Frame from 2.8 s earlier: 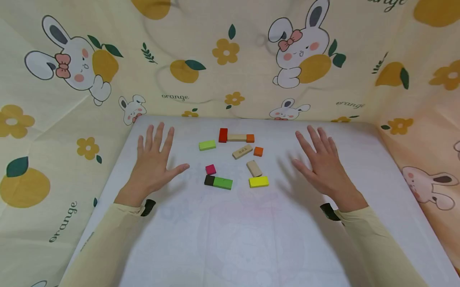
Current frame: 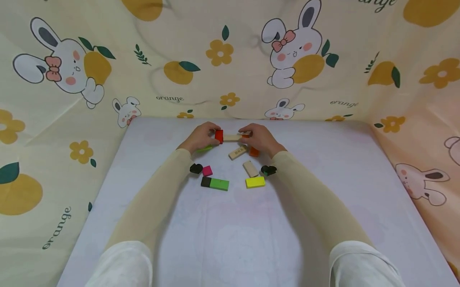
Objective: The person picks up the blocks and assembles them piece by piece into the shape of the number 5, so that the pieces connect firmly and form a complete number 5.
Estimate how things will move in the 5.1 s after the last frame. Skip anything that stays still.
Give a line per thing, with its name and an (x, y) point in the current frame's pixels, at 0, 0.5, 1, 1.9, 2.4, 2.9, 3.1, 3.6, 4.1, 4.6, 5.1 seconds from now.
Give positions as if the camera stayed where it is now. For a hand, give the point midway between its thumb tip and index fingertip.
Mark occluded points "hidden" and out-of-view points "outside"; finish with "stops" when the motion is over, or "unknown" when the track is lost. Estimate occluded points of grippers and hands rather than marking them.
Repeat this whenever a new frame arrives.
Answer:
left hand: (224, 135) (223, 137) (223, 139) (223, 139) (224, 139) (225, 136) (228, 141) stops

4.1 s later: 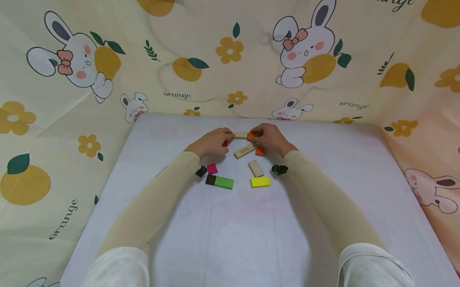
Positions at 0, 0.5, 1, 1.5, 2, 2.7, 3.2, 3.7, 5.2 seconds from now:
left hand: (235, 142) (235, 142) (236, 142) (236, 140) (226, 132) (211, 143) (213, 143) (215, 148) (221, 153)
right hand: (255, 136) (255, 136) (254, 136) (254, 134) (254, 128) (234, 137) stops

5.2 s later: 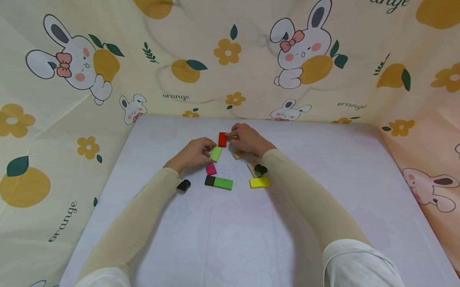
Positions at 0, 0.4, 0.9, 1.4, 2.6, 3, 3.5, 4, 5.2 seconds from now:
left hand: (220, 154) (223, 155) (226, 154) (227, 154) (224, 163) stops
right hand: (233, 138) (233, 138) (233, 138) (233, 138) (233, 138) (236, 136) (249, 144) (247, 151) (245, 156)

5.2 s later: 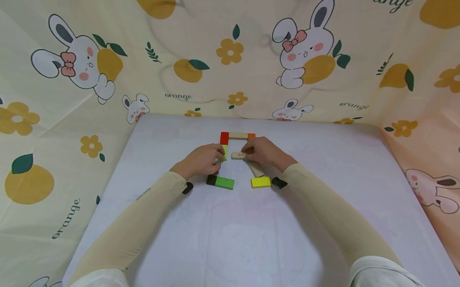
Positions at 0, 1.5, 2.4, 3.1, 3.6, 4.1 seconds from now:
left hand: (227, 162) (227, 162) (237, 164) stops
right hand: (247, 156) (242, 158) (242, 157) (245, 152) (266, 146) (266, 152)

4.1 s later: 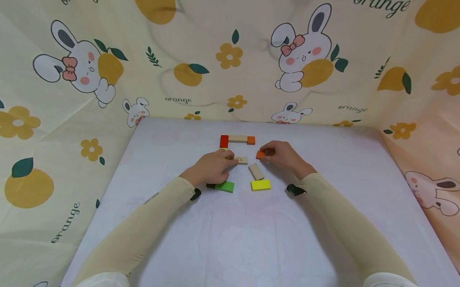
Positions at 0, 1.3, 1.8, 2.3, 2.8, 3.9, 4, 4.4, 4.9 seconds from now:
small orange square block: (261, 155) (254, 158) (253, 160) stops
right hand: (265, 155) (258, 157) (257, 160) (255, 162) (255, 161) (263, 167) (263, 167) (262, 170) (261, 171)

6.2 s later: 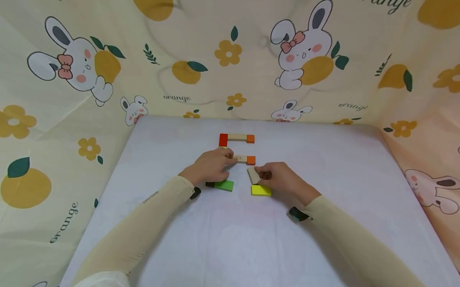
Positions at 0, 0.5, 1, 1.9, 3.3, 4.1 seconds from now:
right hand: (261, 176) (259, 176) (257, 177) (257, 176) (261, 161) (256, 163)

